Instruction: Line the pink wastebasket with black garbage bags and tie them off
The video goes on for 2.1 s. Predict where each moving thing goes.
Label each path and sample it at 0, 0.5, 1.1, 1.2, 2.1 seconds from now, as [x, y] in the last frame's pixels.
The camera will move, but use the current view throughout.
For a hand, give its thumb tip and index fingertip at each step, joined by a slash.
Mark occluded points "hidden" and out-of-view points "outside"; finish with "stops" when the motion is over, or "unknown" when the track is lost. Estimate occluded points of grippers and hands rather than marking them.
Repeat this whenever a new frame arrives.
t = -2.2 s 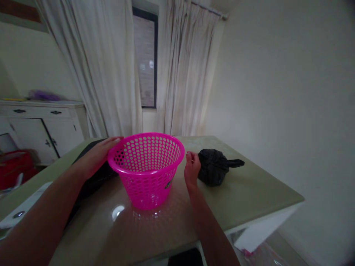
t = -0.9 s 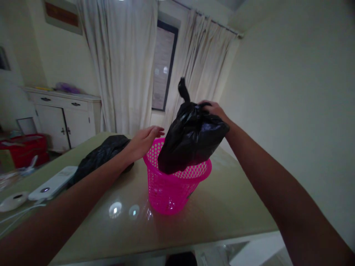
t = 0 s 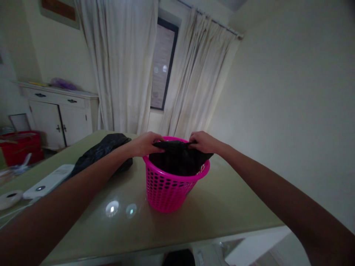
black garbage bag with trash: [179, 157] [179, 157] [175, 154] [175, 153] [163, 168]
left hand: [166, 150]/[165, 149] [171, 144]/[166, 147] [144, 129]/[145, 130] [142, 129]/[141, 128] [107, 153]/[111, 146]
right hand: [188, 147]/[190, 148] [187, 147]/[187, 149] [190, 141]/[192, 146] [192, 142]/[193, 147] [220, 191]/[212, 174]

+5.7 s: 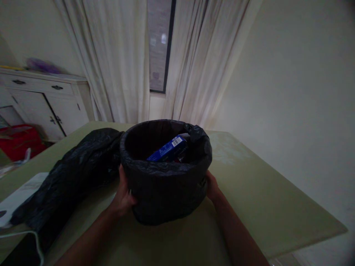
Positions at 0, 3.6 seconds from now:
black garbage bag with trash: [166, 170] [170, 161]

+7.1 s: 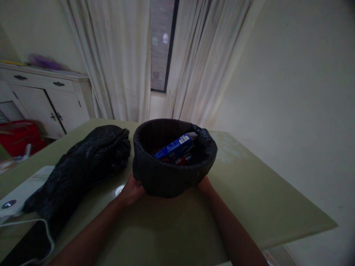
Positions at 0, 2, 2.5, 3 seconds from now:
right hand: [188, 170]/[186, 162] [188, 169]/[187, 161] [188, 169]/[187, 161] [201, 163]/[203, 155]

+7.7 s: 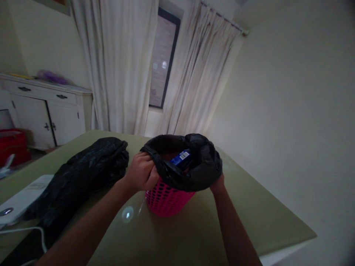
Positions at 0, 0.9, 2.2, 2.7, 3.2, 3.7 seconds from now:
black garbage bag with trash: [183, 163] [178, 148] [172, 142] [174, 142] [172, 153] [167, 147]
left hand: [157, 166]/[152, 177] [159, 160]/[152, 171] [131, 126]/[137, 130] [86, 161]/[77, 100] [118, 121]/[132, 132] [131, 124]/[130, 136]

